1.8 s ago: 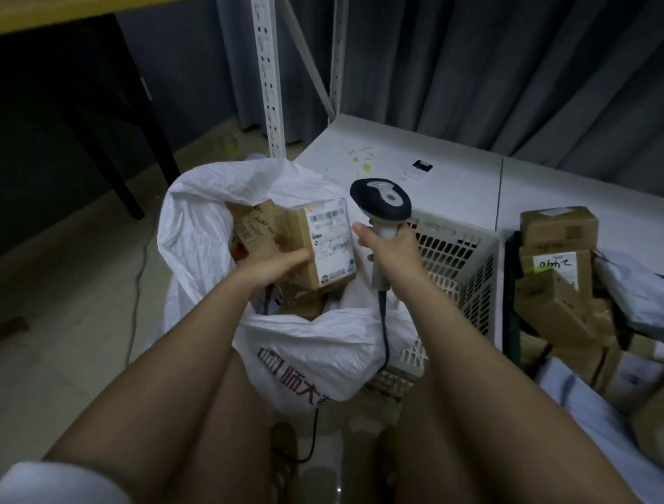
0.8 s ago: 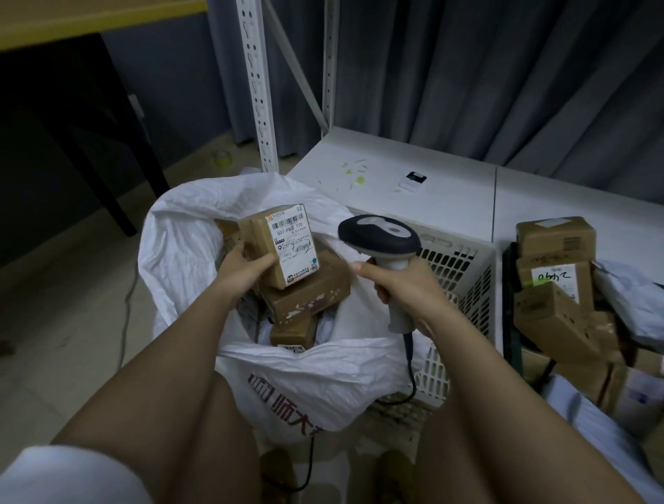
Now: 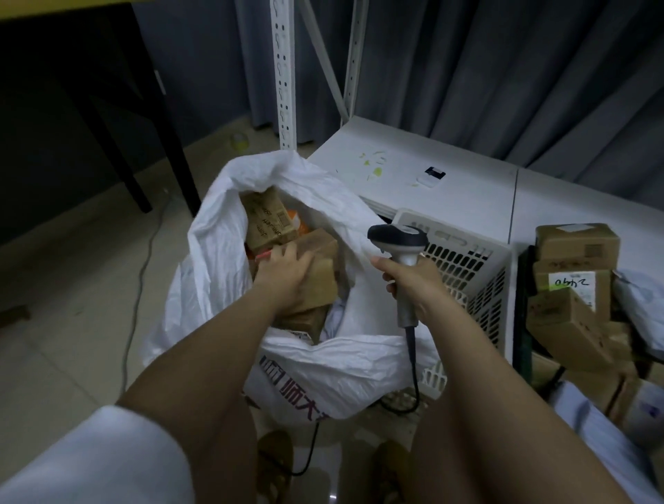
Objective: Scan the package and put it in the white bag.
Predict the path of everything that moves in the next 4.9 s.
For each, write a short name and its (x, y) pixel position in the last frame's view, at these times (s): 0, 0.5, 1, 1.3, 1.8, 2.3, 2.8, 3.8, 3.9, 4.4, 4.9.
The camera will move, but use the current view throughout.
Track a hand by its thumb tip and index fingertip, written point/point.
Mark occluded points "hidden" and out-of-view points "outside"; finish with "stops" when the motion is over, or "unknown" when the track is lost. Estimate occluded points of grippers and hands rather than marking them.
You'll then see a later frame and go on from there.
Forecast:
handheld barcode scanner: (403, 260) (419, 252) outside outside outside outside outside outside outside outside outside
small brown box with white label: (308, 283) (309, 287) (295, 273) stops
long cardboard box with red and white tape: outside outside outside outside outside outside (636, 364) (529, 338) (522, 342) (526, 344) (526, 318)
left hand: (304, 294)/(306, 253) (327, 258)/(324, 252) (581, 311)/(560, 289) outside outside outside outside/(625, 403) (529, 354)/(516, 322) (523, 356)/(511, 326) (520, 360)/(510, 328) (528, 346)/(516, 311)
right hand: (374, 259)/(383, 264) (391, 251)/(397, 257) (653, 350)/outside outside outside outside outside outside outside outside outside

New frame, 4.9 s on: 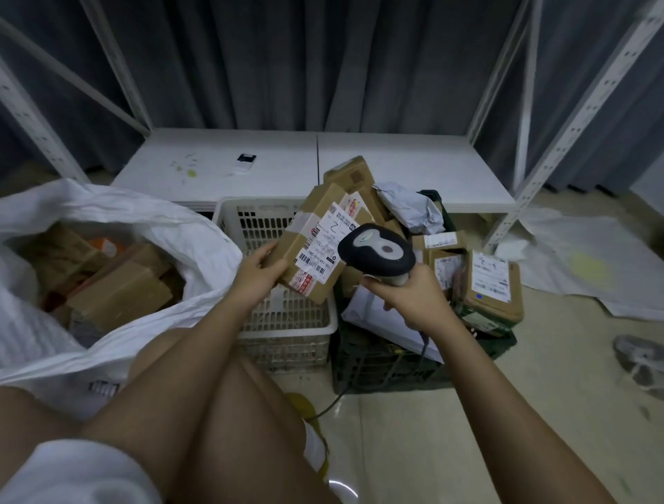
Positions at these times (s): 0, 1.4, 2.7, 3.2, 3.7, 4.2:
handheld barcode scanner: (380, 260) (455, 302) (393, 261) (404, 253) (396, 278) (397, 274)
long cardboard box with red and white tape: (314, 242) (56, 289) stops
flat lavender mailer labelled 231: (389, 323) (389, 323) (357, 291) (360, 302) (344, 260) (323, 263)
left hand: (286, 259)/(279, 239) (343, 280)/(343, 260) (338, 260)/(345, 266) (337, 282)/(326, 278) (327, 275)/(316, 268) (306, 281)/(296, 274)
right hand: (365, 281)/(375, 284) (433, 302)/(435, 312) (368, 287)/(383, 265) (376, 271)/(395, 258) (365, 291)/(384, 280) (371, 277)/(386, 269)

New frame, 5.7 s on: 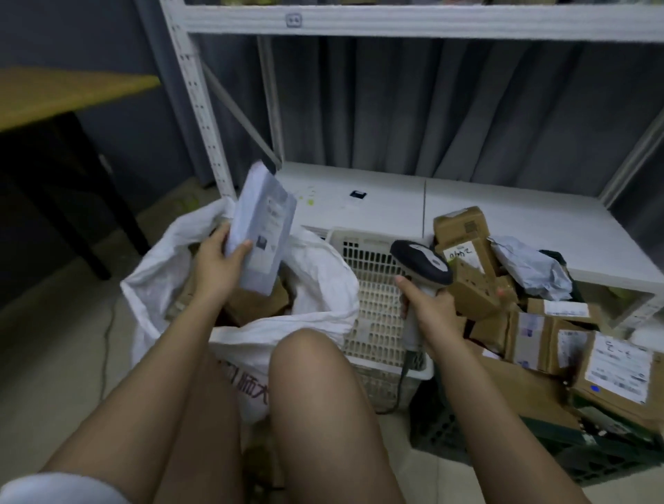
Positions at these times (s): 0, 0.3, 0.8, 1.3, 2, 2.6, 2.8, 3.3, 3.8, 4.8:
handheld barcode scanner: (420, 281) (416, 299) (493, 343) outside (630, 396) (532, 358) (521, 372) (542, 383) (488, 313) (334, 247)
large white woven bag: (239, 301) (239, 301) (239, 301) (239, 301) (239, 301) (239, 301) (239, 301) (239, 301) (239, 301) (243, 314)
flat lavender mailer labelled 231: (260, 229) (264, 316) (250, 315) stops
brown and green box marked 3-3: (618, 379) (618, 379) (618, 379) (618, 379) (562, 345) (468, 317) (454, 322) (456, 325) (412, 247) (251, 251)
left hand: (250, 238)/(243, 226) (246, 315)/(247, 305) (355, 269)/(355, 262) (573, 359)/(559, 346) (536, 353)/(526, 344) (456, 342)/(428, 318) (448, 352)/(421, 324) (446, 355)/(420, 325) (406, 279)/(378, 256) (252, 276)/(241, 245)
right hand: (399, 277)/(404, 286) (397, 294)/(401, 300) (471, 337)/(478, 341) outside (583, 377)/(606, 381) (503, 354)/(517, 348) (495, 370)/(502, 374) (506, 380)/(518, 387) (461, 312)/(474, 317) (320, 264)/(329, 257)

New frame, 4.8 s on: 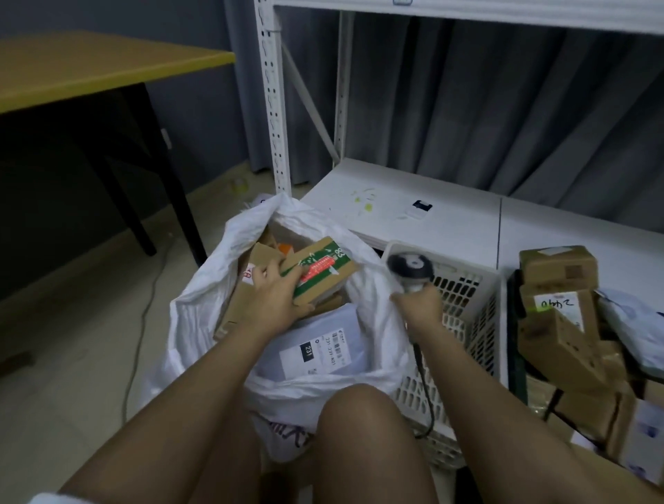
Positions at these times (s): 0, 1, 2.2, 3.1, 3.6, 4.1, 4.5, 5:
handheld barcode scanner: (412, 279) (359, 238) (368, 190) outside outside outside outside (655, 454)
large white woven bag: (285, 322) (289, 326) (285, 310) (265, 293) stops
brown and green box marked 3-3: (316, 270) (263, 246) stops
cardboard box with purple and white tape: (638, 436) (638, 436) (638, 436) (638, 436) (660, 449) (659, 454) (598, 424) (526, 424)
left hand: (315, 301)/(306, 262) (199, 267)/(195, 292) (106, 227)/(66, 208) outside outside outside (604, 395)/(594, 383) (543, 403)/(495, 389)
right hand: (393, 296)/(403, 289) (342, 254)/(355, 245) (339, 204)/(357, 201) outside outside outside outside (618, 443)/(643, 454)

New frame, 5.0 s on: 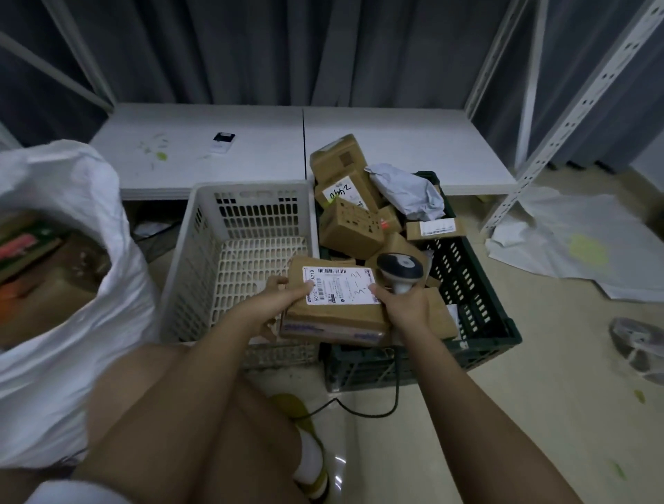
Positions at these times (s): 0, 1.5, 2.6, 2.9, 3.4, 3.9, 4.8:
handheld barcode scanner: (399, 279) (380, 289) (170, 193) (195, 222) (387, 242) (409, 220) (394, 249)
cardboard box with purple and white tape: (335, 300) (313, 271) outside outside outside stops
small cardboard box with black printed symbols: (351, 229) (351, 229) (351, 229) (351, 229) (351, 229) (354, 230) (337, 279)
left hand: (315, 280)/(293, 286) (283, 261)/(271, 235) outside outside (253, 209)/(248, 186) (350, 239)/(332, 204) (311, 247)/(320, 275)
right hand: (375, 283)/(397, 282) (361, 310)/(368, 297) (135, 201)/(148, 211) (168, 231)/(175, 238) (363, 242)/(372, 255) (391, 217)/(394, 224) (369, 252)/(380, 253)

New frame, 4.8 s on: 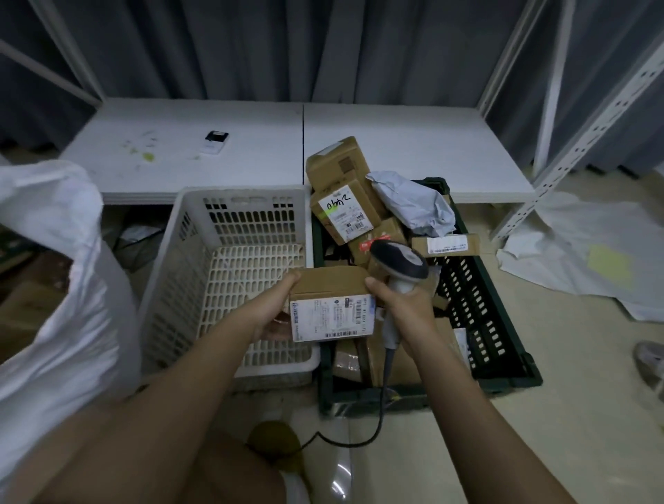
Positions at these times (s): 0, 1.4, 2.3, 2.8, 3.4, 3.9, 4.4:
handheld barcode scanner: (397, 277) (360, 309) (356, 287) (193, 230) (317, 272) (479, 340) (466, 350)
small cardboard box with black printed symbols: (331, 303) (296, 277) (269, 239) outside outside hidden hidden
left hand: (301, 270)/(311, 302) (290, 299)/(278, 276) (273, 266)/(250, 244) outside (52, 250)/(49, 213) (368, 335)/(361, 313) (392, 372)/(390, 345)
right hand: (367, 279)/(380, 282) (332, 324)/(344, 316) (326, 293)/(338, 296) (154, 228)/(166, 240) (288, 272)/(300, 278) (456, 333)/(460, 343) (442, 347)/(448, 364)

